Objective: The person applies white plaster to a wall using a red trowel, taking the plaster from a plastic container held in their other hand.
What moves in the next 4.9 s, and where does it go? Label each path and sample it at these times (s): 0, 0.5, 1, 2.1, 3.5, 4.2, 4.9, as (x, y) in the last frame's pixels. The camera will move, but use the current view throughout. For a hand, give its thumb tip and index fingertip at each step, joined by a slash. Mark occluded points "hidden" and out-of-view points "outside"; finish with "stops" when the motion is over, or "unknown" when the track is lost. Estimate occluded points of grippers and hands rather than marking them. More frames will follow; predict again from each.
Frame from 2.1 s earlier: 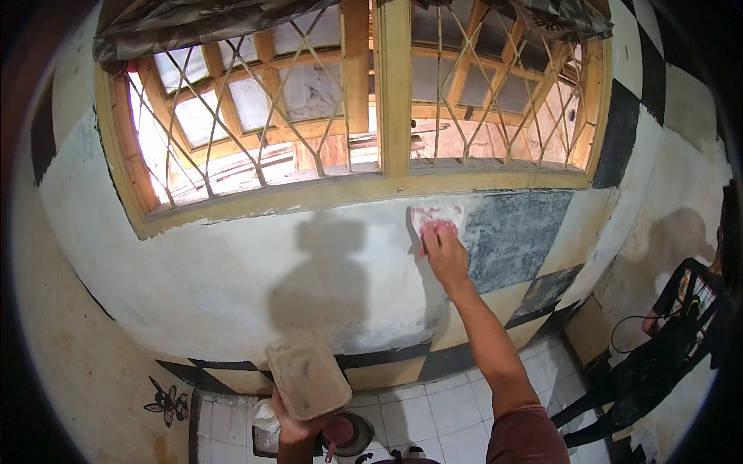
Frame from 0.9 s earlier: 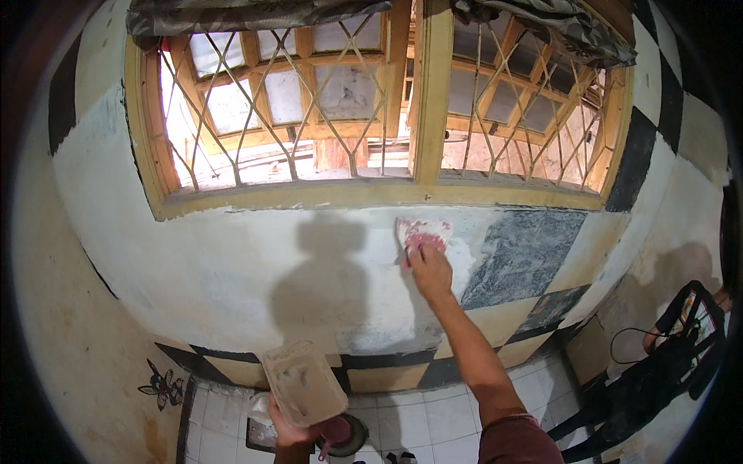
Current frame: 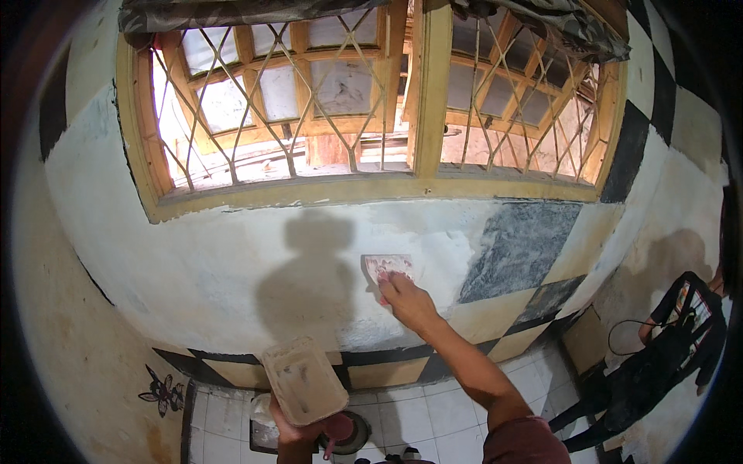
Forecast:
red plastic trowel: (387, 273) (372, 331) (367, 332) (362, 351) (376, 343) (394, 334) (457, 260)
clear plastic plaster container: (304, 380) (331, 371) (332, 362) (340, 359) (358, 355) (357, 351) (349, 355)
left hand: (295, 393)/(301, 370) (352, 385)/(325, 353) (329, 369)/(327, 345) (327, 363)/(342, 340) (326, 352)/(350, 339) (344, 356)/(357, 332) (340, 363)/(343, 339)
right hand: (389, 293)/(389, 286) (395, 325)/(391, 327) (384, 316)/(380, 326) (364, 332)/(367, 339) (388, 319)/(382, 328) (407, 331)/(400, 330) (441, 276)/(450, 272)

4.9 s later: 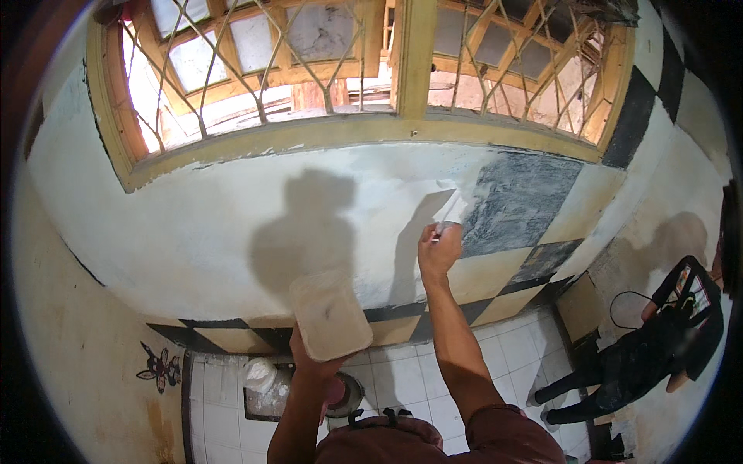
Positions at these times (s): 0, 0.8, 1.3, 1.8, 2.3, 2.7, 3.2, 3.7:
red plastic trowel: (448, 212) (402, 224) (421, 233) (484, 191) (402, 222) (440, 201) (412, 209) (520, 191)
clear plastic plaster container: (330, 316) (312, 325) (310, 326) (299, 338) (274, 345) (287, 343) (306, 339) (297, 337)
left hand: (319, 325)/(325, 299) (284, 326)/(306, 310) (276, 326)/(303, 308) (334, 369)/(298, 323) (264, 357)/(273, 332) (290, 359)/(285, 329) (327, 359)/(310, 331) (320, 361)/(297, 327)
right hand: (430, 229)/(440, 224) (393, 248)/(397, 239) (415, 251)/(420, 242) (475, 198)/(481, 199) (408, 230)/(413, 226) (431, 207)/(435, 199) (401, 227)/(400, 215) (514, 197)/(518, 198)

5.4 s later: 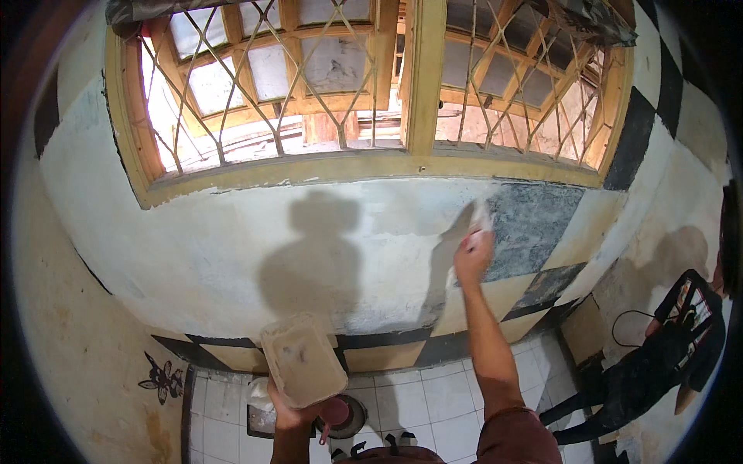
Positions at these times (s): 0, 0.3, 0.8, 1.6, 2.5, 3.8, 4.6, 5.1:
red plastic trowel: (481, 224) (506, 201) (396, 245) (447, 267) (425, 206) (491, 255) (489, 247) (363, 237)
clear plastic plaster container: (303, 361) (296, 365) (293, 364) (347, 348) (374, 349) (334, 359) (308, 366) (315, 362)
left hand: (330, 382)/(304, 351) (312, 382)/(296, 350) (309, 383)/(300, 355) (346, 360)/(334, 336) (385, 364)/(372, 339) (357, 385)/(330, 354) (283, 368)/(298, 355) (310, 370)/(308, 351)
right hand: (439, 258)/(443, 256) (496, 204)/(499, 207) (378, 265)/(384, 260) (440, 287)/(439, 278) (414, 207)/(420, 206) (482, 262)/(484, 260) (487, 263)/(491, 261) (359, 252)/(358, 253)

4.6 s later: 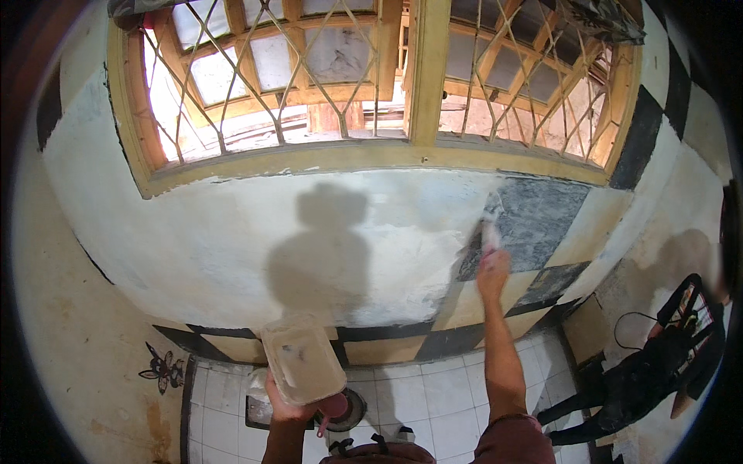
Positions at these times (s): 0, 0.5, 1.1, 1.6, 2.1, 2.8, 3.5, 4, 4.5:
red plastic trowel: (490, 240) (360, 229) (431, 255) (495, 257) (346, 247) (521, 246) (418, 274) (424, 273) (424, 291)
clear plastic plaster container: (303, 358) (310, 354) (314, 355) (310, 355) (305, 356) (312, 354) (314, 358) (324, 352) (348, 342)
left hand: (278, 361)/(294, 347) (305, 363)/(304, 344) (312, 367)/(310, 350) (308, 366)/(307, 346) (291, 359)/(299, 341) (313, 372)/(308, 347) (310, 364)/(309, 344) (319, 361)/(312, 341) (367, 361)/(347, 333)
right hand: (487, 256)/(491, 254) (356, 244)/(355, 244) (427, 281)/(421, 272) (492, 261)/(492, 264) (346, 257)/(343, 259) (513, 254)/(513, 251) (412, 291)/(411, 285) (419, 294)/(419, 287) (433, 301)/(434, 291)

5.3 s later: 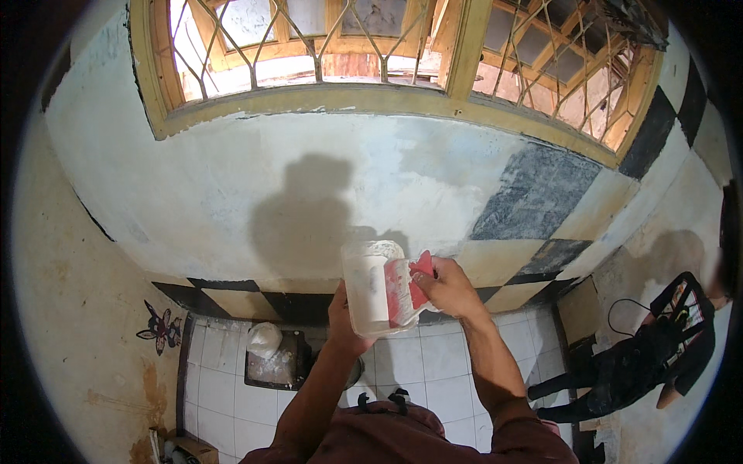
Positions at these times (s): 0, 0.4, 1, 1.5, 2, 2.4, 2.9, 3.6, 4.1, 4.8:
red plastic trowel: (405, 289) (387, 293) (388, 286) (416, 276) (422, 284) (448, 249) (461, 212) (435, 209) (476, 218) (428, 213)
clear plastic plaster container: (377, 289) (385, 293) (388, 296) (387, 287) (398, 283) (398, 277) (382, 281) (345, 292) (328, 302) (318, 309)
left hand: (350, 279)/(375, 266) (385, 300)/(385, 274) (364, 283)/(387, 274) (362, 279)/(387, 264) (375, 271)/(397, 264) (408, 300)/(393, 267) (381, 288)/(378, 264) (331, 294)/(337, 277) (309, 305)/(323, 289) (284, 309)/(312, 294)
right hand: (418, 276)/(413, 274) (399, 281)/(396, 281) (398, 273)/(389, 272) (431, 263)/(426, 267) (440, 274)/(436, 277) (463, 254)/(459, 252) (468, 201)/(467, 204) (441, 208)/(442, 210) (465, 225)/(469, 227) (436, 208)/(437, 213)

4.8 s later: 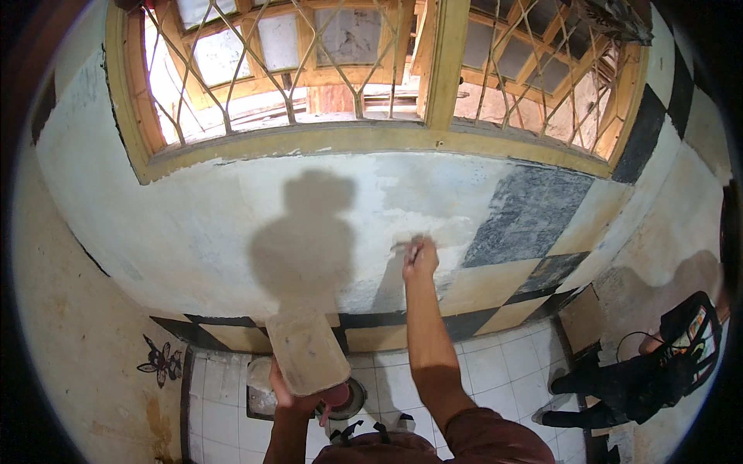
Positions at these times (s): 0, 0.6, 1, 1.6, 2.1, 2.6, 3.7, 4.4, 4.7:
red plastic trowel: (413, 246) (378, 228) (504, 248) (351, 273) (393, 259) (402, 246) (389, 243) (412, 256) (400, 252)
clear plastic plaster container: (308, 351) (306, 351) (306, 353) (275, 361) (267, 367) (277, 363) (285, 362) (291, 356) (308, 352)
left hand: (275, 354)/(301, 338) (292, 360)/(300, 342) (283, 356)/(300, 340) (267, 370)/(271, 346) (261, 383)/(264, 355) (263, 375)/(269, 351) (277, 375)/(283, 354) (310, 375)/(287, 344) (289, 355)/(303, 339)
right hand: (421, 240)/(423, 245) (386, 229)/(394, 231) (486, 258)/(490, 257) (350, 278)/(352, 278) (389, 268)/(394, 265) (398, 263)/(396, 256) (388, 251)/(392, 248) (415, 276)/(408, 264) (405, 270)/(398, 257)

